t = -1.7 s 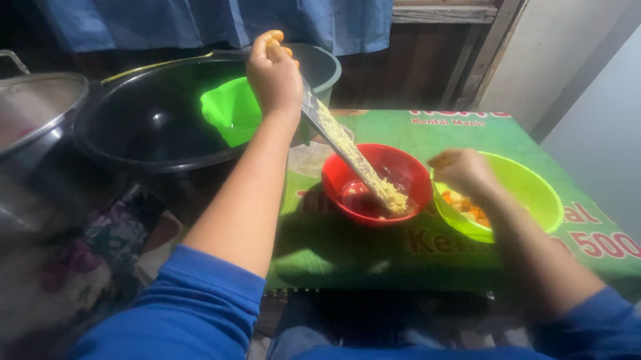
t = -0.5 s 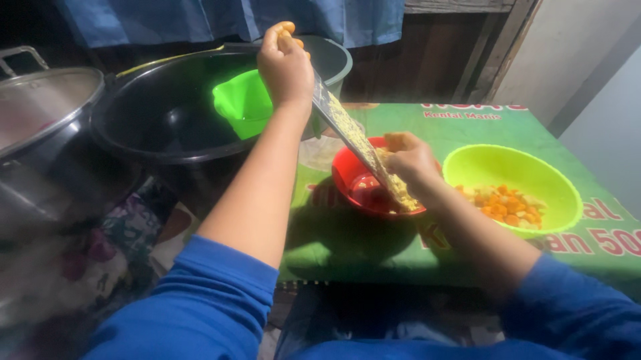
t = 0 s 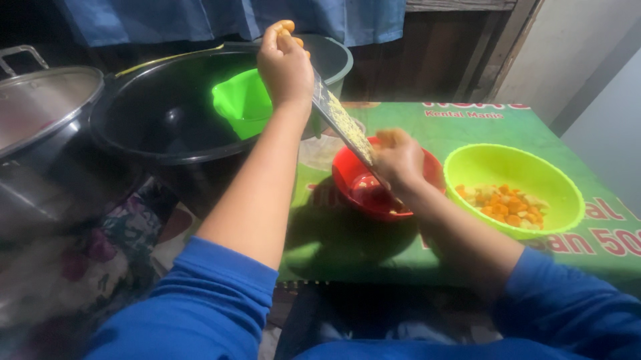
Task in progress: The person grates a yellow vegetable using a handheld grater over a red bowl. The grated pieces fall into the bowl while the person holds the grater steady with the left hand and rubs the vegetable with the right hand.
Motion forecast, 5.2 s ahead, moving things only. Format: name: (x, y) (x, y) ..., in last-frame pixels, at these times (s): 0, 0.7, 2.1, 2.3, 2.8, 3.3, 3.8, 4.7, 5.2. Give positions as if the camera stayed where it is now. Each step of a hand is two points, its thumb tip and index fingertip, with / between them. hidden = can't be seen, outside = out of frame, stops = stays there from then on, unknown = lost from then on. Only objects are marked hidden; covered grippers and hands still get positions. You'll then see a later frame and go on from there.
pale yellow piece of ginger: (375, 151) (343, 115) (362, 130) (375, 154) (379, 159) (373, 151) (373, 153) (357, 124) (354, 122)
right hand: (370, 148)/(377, 130) (349, 119)/(351, 95) (362, 129)/(369, 109) (376, 150)/(383, 132) (376, 156)/(386, 141) (368, 148)/(381, 134) (363, 146)/(382, 137) (361, 128)/(365, 111) (361, 126)/(359, 109)

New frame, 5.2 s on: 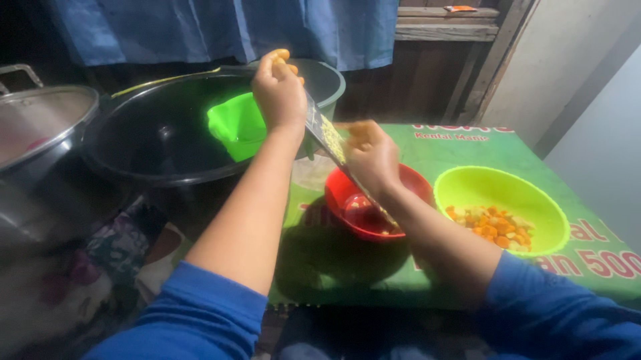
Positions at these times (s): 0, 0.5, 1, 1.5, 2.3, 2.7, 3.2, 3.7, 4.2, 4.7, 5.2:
pale yellow piece of ginger: (347, 144) (340, 139) (341, 137) (343, 143) (372, 178) (341, 141) (341, 135) (345, 136) (344, 137) (348, 148) (354, 158)
right hand: (352, 148)/(350, 131) (348, 142)/(347, 125) (352, 148)/(352, 131) (347, 144)/(349, 129) (360, 174)/(375, 167) (349, 144)/(345, 129) (353, 143)/(351, 117) (349, 145)/(350, 124) (352, 148)/(351, 124) (352, 157)/(354, 136) (353, 159)/(359, 142)

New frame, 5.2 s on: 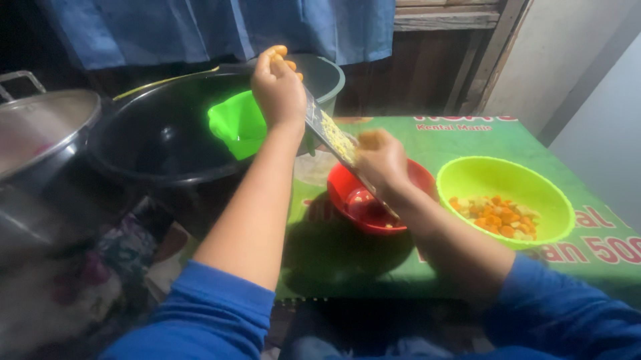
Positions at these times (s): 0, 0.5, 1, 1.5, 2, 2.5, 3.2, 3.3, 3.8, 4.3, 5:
pale yellow piece of ginger: (356, 153) (380, 176) (330, 125) (380, 173) (365, 163) (358, 157) (381, 186) (371, 177) (363, 167) (368, 173) (371, 174)
right hand: (354, 154)/(360, 137) (378, 175)/(384, 158) (338, 128)/(341, 109) (382, 176)/(387, 156) (367, 162)/(370, 138) (361, 164)/(367, 146) (376, 181)/(383, 167) (370, 173)/(375, 158) (362, 166)/(368, 148) (363, 172)/(372, 161) (371, 172)/(375, 161)

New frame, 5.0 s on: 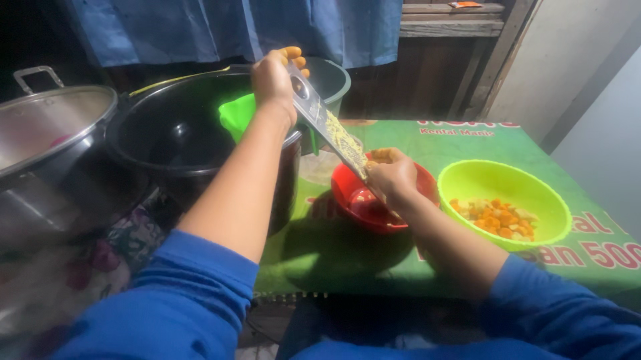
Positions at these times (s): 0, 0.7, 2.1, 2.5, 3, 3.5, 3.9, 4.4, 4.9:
pale yellow piece of ginger: (370, 167) (368, 162) (367, 162) (364, 153) (362, 153) (367, 157) (365, 158) (368, 158) (345, 128)
left hand: (282, 53)/(297, 49) (281, 50)/(295, 49) (280, 55)/(295, 54) (283, 51)/(298, 49) (281, 50)/(295, 48) (281, 42)/(290, 45) (293, 39)/(301, 33) (293, 52)/(302, 37) (286, 50)/(295, 44)
right hand: (369, 166)/(373, 155) (363, 158)/(374, 147) (365, 161)/(370, 150) (367, 155)/(365, 142) (360, 144)/(364, 134) (364, 154)/(369, 144) (364, 156)/(368, 145) (367, 155)/(370, 147) (352, 139)/(352, 124)

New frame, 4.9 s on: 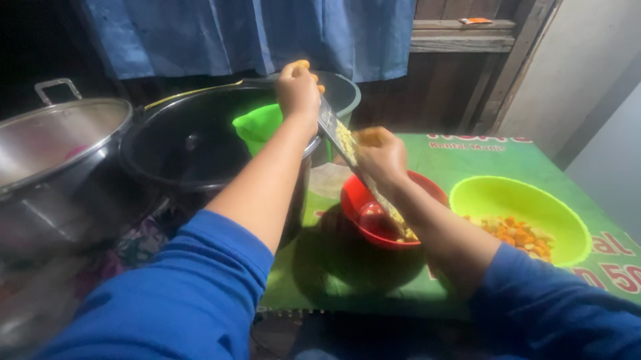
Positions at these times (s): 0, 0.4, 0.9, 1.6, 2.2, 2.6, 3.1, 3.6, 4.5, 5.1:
pale yellow piece of ginger: (356, 141) (352, 143) (354, 146) (374, 174) (386, 184) (376, 173) (376, 175) (377, 177) (366, 161) (341, 127)
right hand: (362, 151)/(362, 137) (355, 149)/(358, 138) (355, 151)/(358, 141) (370, 172)/(377, 164) (385, 184)/(388, 175) (370, 172)/(378, 165) (376, 178)/(382, 167) (375, 179)/(381, 169) (367, 167)/(368, 153) (342, 123)/(342, 112)

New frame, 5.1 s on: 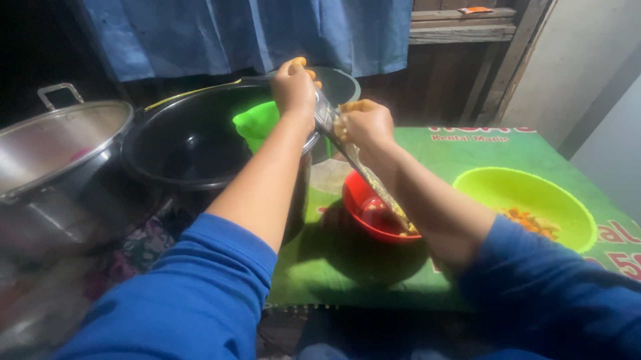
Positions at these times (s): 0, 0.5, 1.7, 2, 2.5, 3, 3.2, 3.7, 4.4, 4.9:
pale yellow piece of ginger: (340, 124) (398, 180) (366, 146) (387, 175) (389, 191) (379, 169) (383, 177) (384, 178) (370, 159) (370, 155)
right hand: (341, 121)/(340, 109) (397, 172)/(395, 171) (371, 150)/(371, 137) (386, 171)/(388, 163) (387, 192)/(390, 183) (380, 168)/(380, 162) (381, 173)/(386, 171) (382, 166)/(384, 167) (372, 156)/(371, 151) (370, 157)/(373, 141)

